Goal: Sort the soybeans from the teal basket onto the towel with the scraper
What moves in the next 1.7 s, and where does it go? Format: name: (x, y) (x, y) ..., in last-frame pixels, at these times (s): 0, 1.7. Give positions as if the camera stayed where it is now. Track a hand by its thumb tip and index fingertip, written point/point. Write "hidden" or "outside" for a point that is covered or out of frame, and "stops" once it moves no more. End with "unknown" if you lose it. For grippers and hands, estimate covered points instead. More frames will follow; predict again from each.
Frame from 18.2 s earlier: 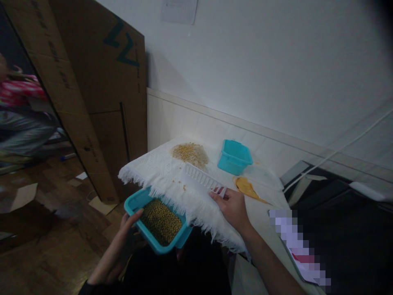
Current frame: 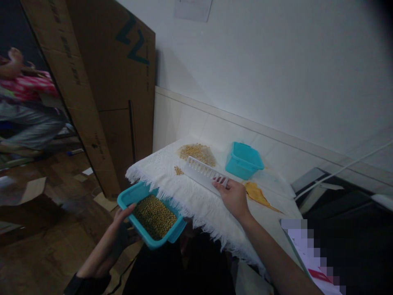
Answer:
right hand: (213, 181)/(211, 182) (207, 186)/(205, 186)

